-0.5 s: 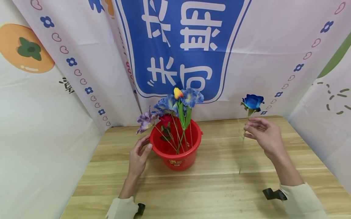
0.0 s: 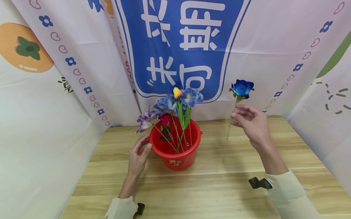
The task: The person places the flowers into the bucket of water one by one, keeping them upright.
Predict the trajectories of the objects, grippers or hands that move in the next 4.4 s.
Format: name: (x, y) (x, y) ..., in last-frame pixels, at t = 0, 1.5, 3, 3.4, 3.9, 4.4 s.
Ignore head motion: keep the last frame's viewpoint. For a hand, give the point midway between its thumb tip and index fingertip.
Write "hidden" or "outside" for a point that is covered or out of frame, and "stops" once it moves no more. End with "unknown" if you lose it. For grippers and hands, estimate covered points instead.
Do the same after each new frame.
blue rose with stem: (241, 92) (192, 78) (161, 112) stops
right hand: (228, 111) (182, 99) (162, 127) (164, 127) (187, 124) unknown

